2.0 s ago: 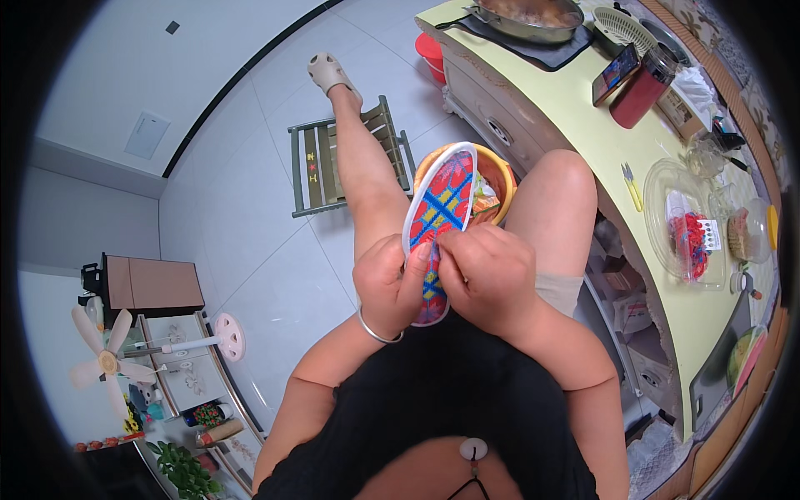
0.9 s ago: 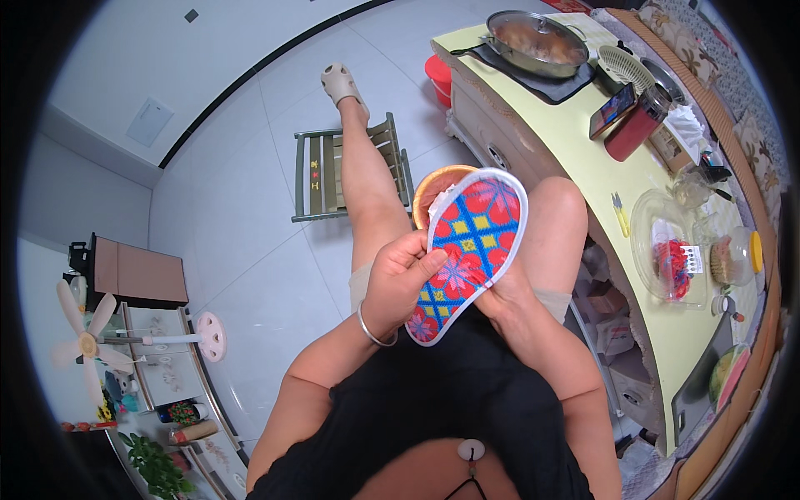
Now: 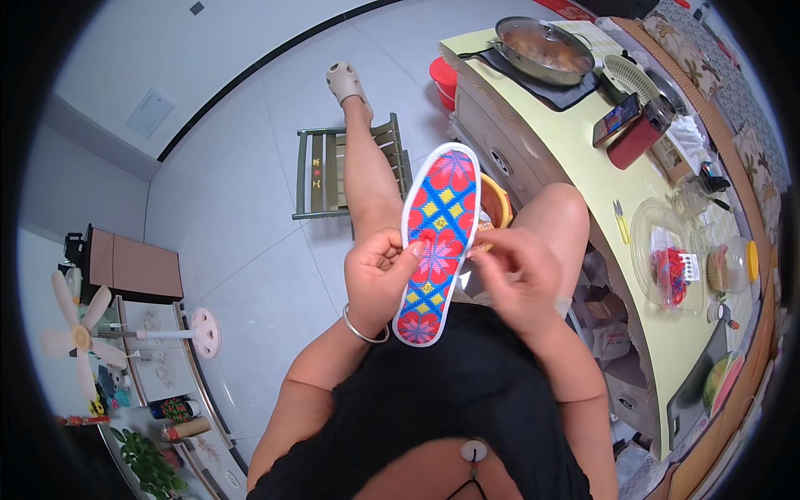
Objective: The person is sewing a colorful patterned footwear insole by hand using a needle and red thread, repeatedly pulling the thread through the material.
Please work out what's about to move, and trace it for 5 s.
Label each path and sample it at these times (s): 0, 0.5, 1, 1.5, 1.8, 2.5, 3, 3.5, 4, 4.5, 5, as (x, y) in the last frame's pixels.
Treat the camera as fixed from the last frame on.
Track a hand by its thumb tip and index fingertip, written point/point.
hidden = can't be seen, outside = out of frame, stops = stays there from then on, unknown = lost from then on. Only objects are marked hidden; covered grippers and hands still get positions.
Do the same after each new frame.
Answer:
colorful embroidered insole: (438, 240) (381, 222) (309, 196) (377, 215) (419, 228) (374, 249) (398, 250) (435, 251) (396, 233) (403, 236) (431, 237)
needle with red thread: (464, 254) (457, 263) (506, 223) (536, 239) (501, 241) (402, 249) (414, 250) (456, 242) (502, 234) (530, 246) (436, 242)
left hand: (419, 245)/(420, 248) (364, 207)/(367, 213) (304, 202)/(309, 204) (355, 214)/(358, 215) (390, 226)/(399, 225) (396, 250)/(396, 265) (400, 250)/(412, 264) (413, 247)/(418, 247) (387, 227)/(379, 229) (385, 230)/(383, 233) (414, 250)/(413, 249)
right hand: (479, 254)/(486, 238) (496, 297)/(499, 290) (670, 260)/(673, 252) (646, 242)/(646, 235) (538, 226)/(533, 216) (423, 253)/(419, 249) (435, 251)/(429, 243) (467, 222)/(467, 210) (571, 217)/(571, 219) (622, 219)/(625, 204) (451, 251)/(452, 244)

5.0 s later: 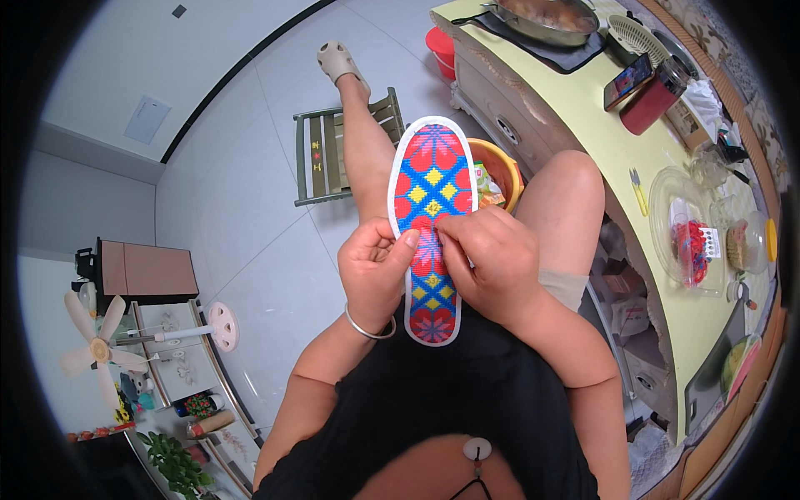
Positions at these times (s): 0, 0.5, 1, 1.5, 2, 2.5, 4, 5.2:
colorful embroidered insole: (430, 219) (432, 218) (438, 212) (420, 215) (409, 243) (285, 233) (432, 231) (397, 223)
needle with red thread: (434, 225) (433, 226) (430, 233) (478, 202) (516, 178) (553, 199) hidden (491, 229)
left hand: (412, 234)/(410, 233) (413, 236)/(411, 235) (426, 241)/(414, 242) (393, 227)/(396, 218) (378, 233)/(386, 227) (286, 218)/(297, 221) (406, 228)/(410, 228) (378, 220)/(376, 223)
right hand: (451, 234)/(451, 227) (449, 236)/(451, 227) (443, 243)/(444, 235) (494, 198)/(493, 187) (564, 155)/(556, 148) (699, 200)/(698, 193) (478, 196)/(478, 183) (555, 211)/(554, 197)

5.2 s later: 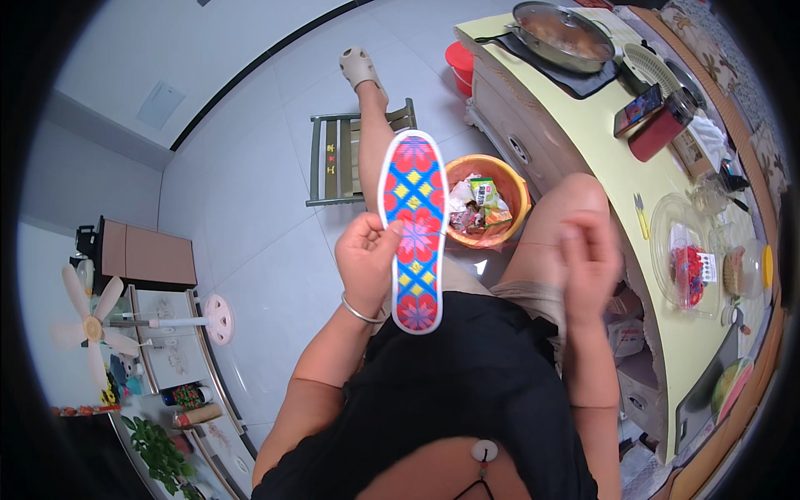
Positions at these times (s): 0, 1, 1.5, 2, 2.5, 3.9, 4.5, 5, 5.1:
colorful embroidered insole: (415, 229) (450, 228) (460, 220) (479, 251) (255, 233) (415, 246) (464, 262) (473, 263) (473, 263)
needle with red thread: (506, 241) (451, 240) (448, 241) (481, 287) (554, 236) (441, 242) hidden hidden hidden
left hand: (397, 224)/(395, 227) (435, 245)/(427, 245) (438, 248)/(430, 241) (446, 249)/(451, 243) (256, 220)/(261, 223) (417, 243)/(433, 254) (439, 251)/(451, 249) (449, 252)/(455, 255) (451, 252)/(455, 256)
right hand: (566, 229)/(567, 215) (464, 249)/(467, 244) (461, 247)/(464, 238) (485, 226)/(469, 212) (708, 244)/(707, 242) (462, 243)/(458, 239) (472, 254)/(468, 240) (479, 256)/(478, 231) (479, 256)/(480, 228)

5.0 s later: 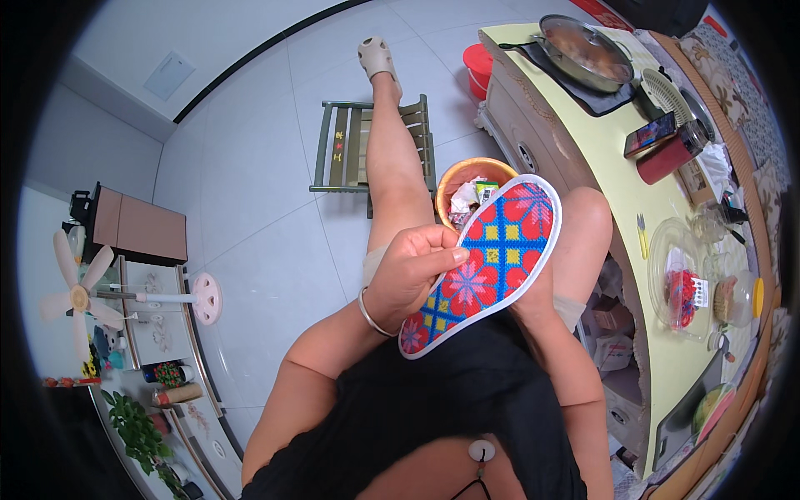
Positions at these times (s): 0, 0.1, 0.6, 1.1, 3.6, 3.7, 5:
colorful embroidered insole: (484, 264) (484, 264) (484, 265) (483, 267) (475, 216) (475, 217) (484, 214)
left hand: (462, 251)/(467, 254) (463, 251)/(467, 256) (465, 254)/(470, 254) (463, 253)/(468, 256) (453, 232)/(452, 229) (454, 232)/(452, 229) (458, 236)/(447, 234)
right hand: (491, 258)/(493, 233) (490, 257)/(494, 231) (492, 258)/(496, 231) (494, 256)/(499, 229) (485, 237)/(491, 231) stops

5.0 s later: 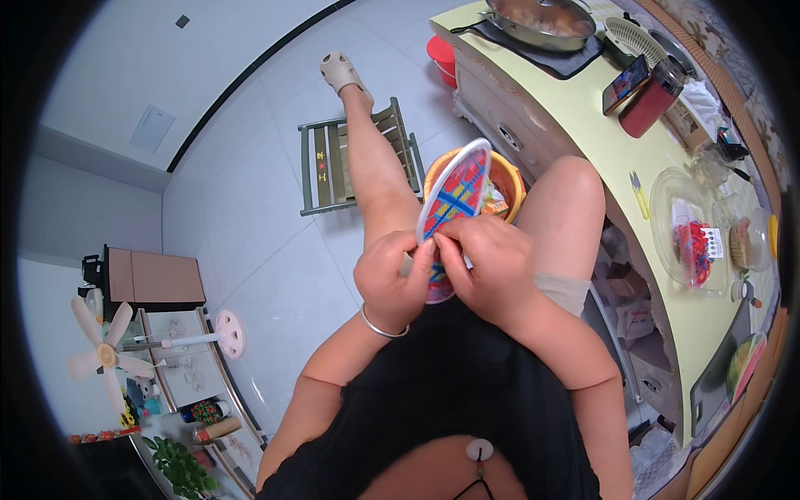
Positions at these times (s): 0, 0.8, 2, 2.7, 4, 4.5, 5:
colorful embroidered insole: (450, 211) (410, 227) (371, 245) (377, 246) (434, 230) (376, 219) (403, 222)
needle with red thread: (435, 232) (525, 198) (405, 240) (411, 242) (437, 223) (550, 229) (430, 236)
left hand: (426, 239)/(415, 238) (376, 227)/(385, 223) (397, 240)/(400, 257) (403, 241)/(407, 258) (417, 229)/(409, 233) (357, 217)/(355, 223) unknown
right hand: (448, 239)/(454, 235) (587, 174)/(580, 172) (430, 245)/(421, 237) (436, 250)/(427, 241) (479, 232)/(479, 223) (697, 214)/(700, 200) (445, 244)/(442, 233)

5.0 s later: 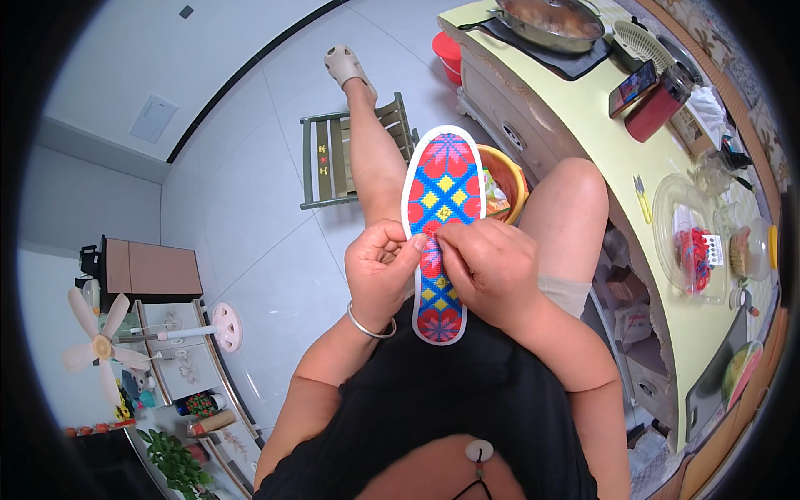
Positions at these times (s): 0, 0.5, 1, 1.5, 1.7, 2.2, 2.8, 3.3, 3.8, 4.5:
colorful embroidered insole: (406, 218) (442, 223) (439, 220) (461, 207) (445, 220) (473, 250) (250, 239) (367, 244) stops
needle with red thread: (435, 234) (434, 235) (437, 239) (446, 245) (456, 258) (476, 287) (556, 212) (419, 235) (401, 239) (405, 240)
right hand: (449, 242)/(447, 231) (448, 246)/(446, 233) (449, 247)/(458, 250) (449, 244)/(456, 246) (474, 225)/(477, 221) (476, 213)/(460, 205) (704, 223)/(706, 222) (442, 240)/(438, 233) (430, 247)/(422, 238) (434, 248)/(426, 239)

